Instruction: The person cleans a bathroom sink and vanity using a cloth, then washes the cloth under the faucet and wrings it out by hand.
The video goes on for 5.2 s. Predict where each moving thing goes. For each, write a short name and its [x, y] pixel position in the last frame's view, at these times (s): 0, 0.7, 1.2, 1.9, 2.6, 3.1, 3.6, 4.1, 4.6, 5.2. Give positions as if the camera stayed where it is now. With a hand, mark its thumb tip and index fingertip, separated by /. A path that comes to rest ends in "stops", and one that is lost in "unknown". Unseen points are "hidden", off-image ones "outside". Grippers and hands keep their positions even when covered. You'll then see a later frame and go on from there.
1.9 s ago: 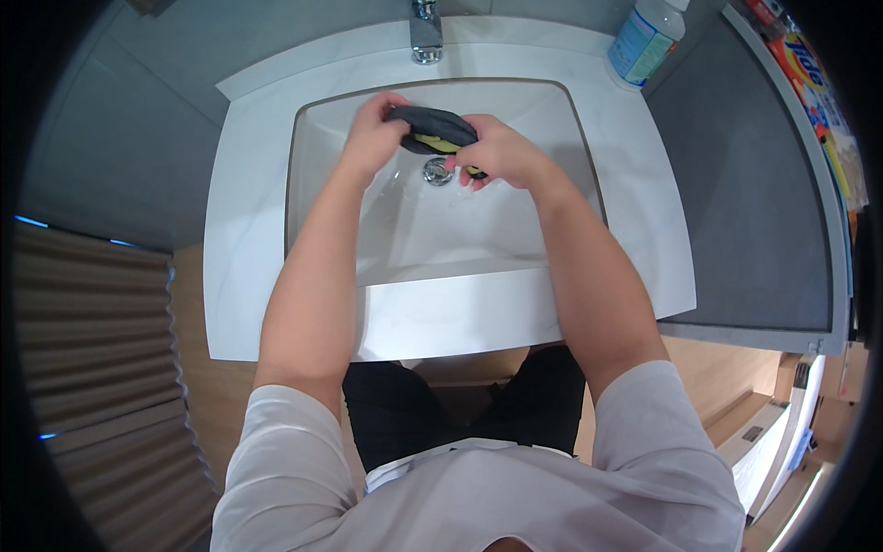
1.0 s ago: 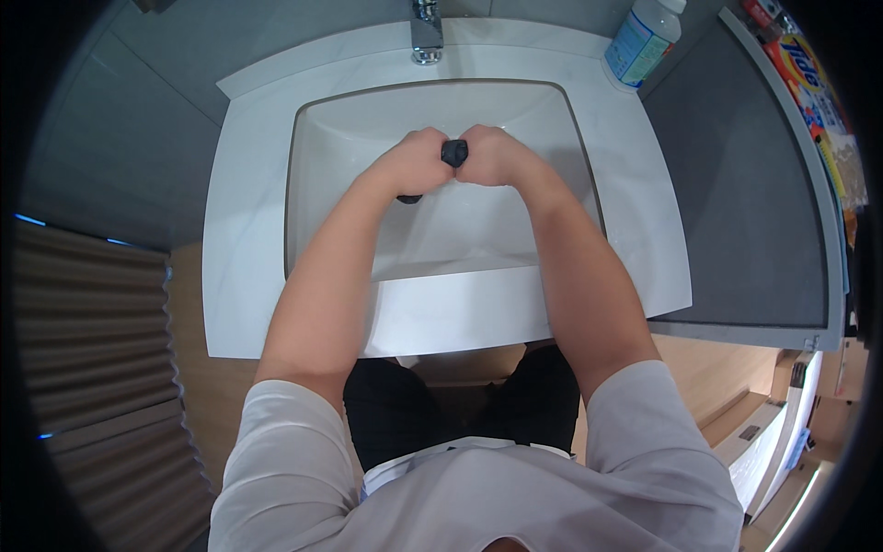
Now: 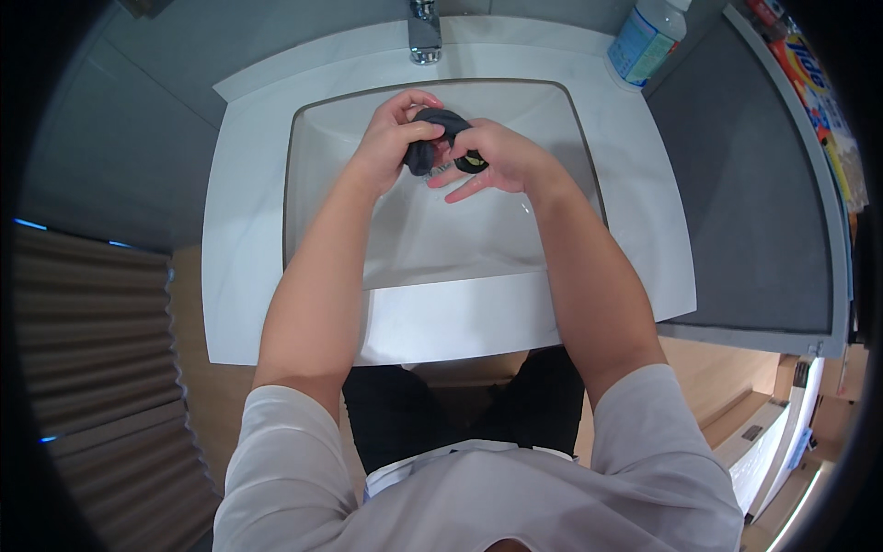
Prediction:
gray and yellow-green cleaning cloth: [443, 132] [438, 140] [409, 178] [413, 168] [413, 174] [409, 150] [383, 178] [401, 174] [415, 149] [417, 143]
left hand: [437, 129]/[438, 106] [400, 79]/[458, 84] [385, 85]/[414, 98] [399, 95]/[415, 117] [378, 129]/[389, 143] [344, 99]/[395, 108] [300, 103]/[360, 66] [394, 76]/[414, 108] [388, 77]/[410, 106] [375, 104]/[390, 116]
right hand: [448, 154]/[437, 151] [434, 158]/[417, 159] [404, 161]/[392, 190] [413, 200]/[417, 191] [428, 189]/[428, 178] [404, 184]/[415, 178] [391, 201]/[402, 218] [396, 206]/[411, 197] [404, 165]/[414, 164] [430, 159]/[430, 157]

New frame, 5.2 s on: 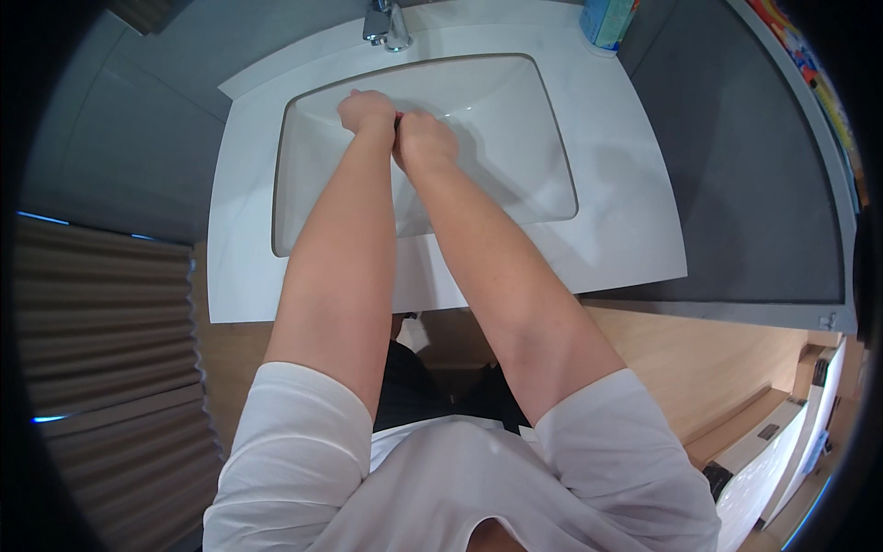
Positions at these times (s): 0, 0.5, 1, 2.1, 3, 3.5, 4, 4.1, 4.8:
gray and yellow-green cleaning cloth: [397, 124] [399, 124] [441, 133] [377, 124] hidden hidden hidden hidden [381, 134]
left hand: [358, 92]/[373, 103] [373, 75]/[387, 85] [376, 119]/[377, 110] [352, 97]/[394, 111] [185, 431]/[189, 464] [164, 245]/[214, 330] [325, 13]/[345, 47] [341, 36]/[360, 62] [368, 67]/[383, 87]
right hand: [407, 137]/[409, 135] [410, 133]/[411, 122] [430, 110]/[437, 113] [367, 159]/[373, 153] [309, 487]/[316, 487] [300, 414]/[303, 401] [319, 143]/[331, 141] [335, 143]/[348, 145] [374, 155]/[387, 149]

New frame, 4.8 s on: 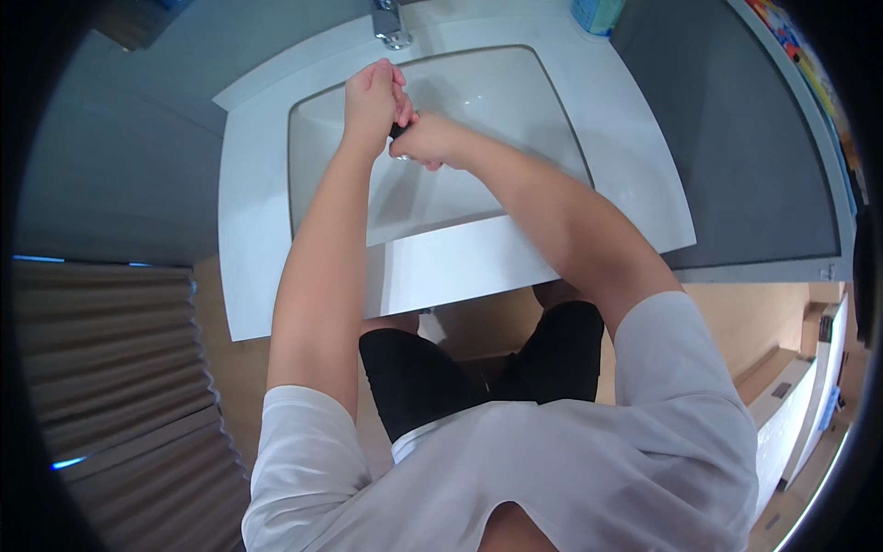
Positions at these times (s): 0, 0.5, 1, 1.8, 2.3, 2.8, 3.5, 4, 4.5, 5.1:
gray and yellow-green cleaning cloth: [399, 130] [382, 121] [342, 129] [369, 127] [390, 118] [387, 113] [406, 112] [427, 119] [414, 113] [388, 194]
left hand: [381, 63]/[397, 82] [387, 113]/[386, 96] [315, 110]/[337, 94] [347, 105]/[366, 84] [375, 101]/[372, 101] [369, 109]/[384, 106] [380, 100]/[404, 103] [333, 101]/[349, 95] [331, 105]/[328, 110] [387, 109]/[384, 120]
right hand: [392, 151]/[405, 144] [400, 151]/[400, 137] [459, 137]/[455, 116] [390, 118]/[388, 127] [382, 135]/[390, 130] [421, 90]/[414, 101] [446, 48]/[412, 77] [437, 86]/[445, 96] [442, 71]/[442, 72] [399, 145]/[382, 144]

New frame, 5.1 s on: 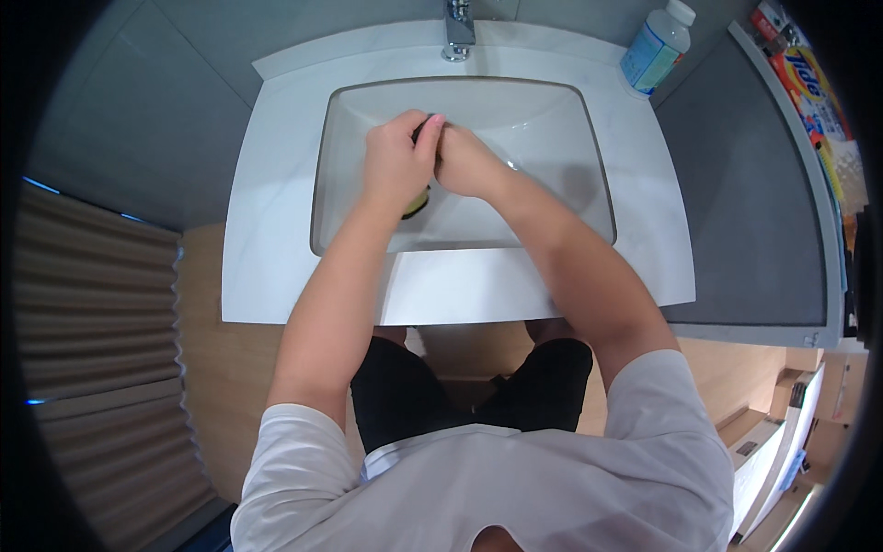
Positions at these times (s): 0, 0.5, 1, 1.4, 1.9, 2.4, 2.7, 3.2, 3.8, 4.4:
gray and yellow-green cleaning cloth: [417, 201] [488, 123] [461, 153] [472, 158] [482, 129] [475, 142] [485, 141] [485, 117] [488, 117] [504, 107]
left hand: [440, 117]/[433, 127] [504, 173]/[496, 170] [472, 124]/[453, 100] [463, 122]/[456, 123] [480, 126]/[469, 117] [345, 86]/[421, 46] [392, 69]/[453, 51] [444, 103]/[444, 52] [467, 123]/[462, 57] [479, 111]/[495, 97]
right hand: [435, 155]/[417, 150] [449, 130]/[443, 115] [454, 131]/[457, 126] [462, 138]/[464, 144] [462, 96]/[447, 107] [460, 85]/[399, 93] [472, 73]/[386, 98] [460, 92]/[425, 94] [515, 76]/[459, 77] [513, 70]/[465, 74]

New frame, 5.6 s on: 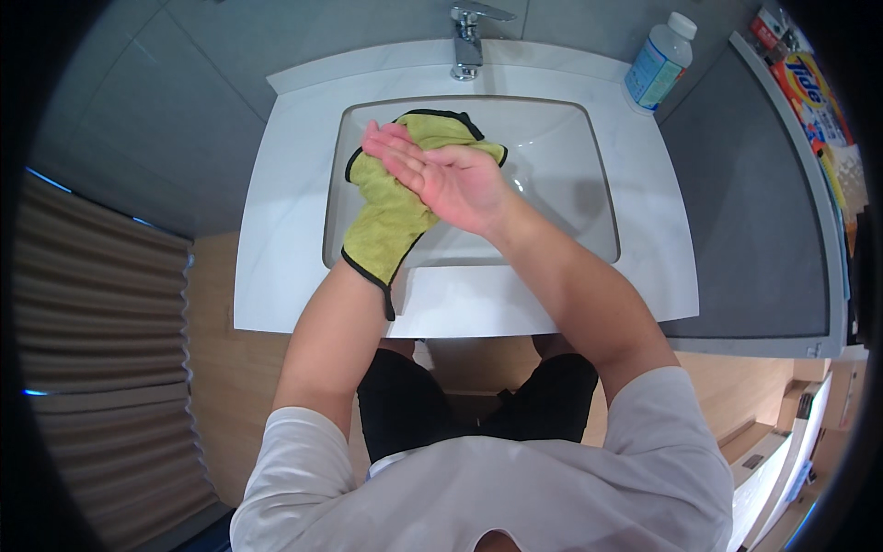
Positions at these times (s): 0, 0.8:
gray and yellow-green cleaning cloth: [397, 193] [373, 188]
left hand: [365, 137]/[392, 115] [353, 115]/[371, 146]

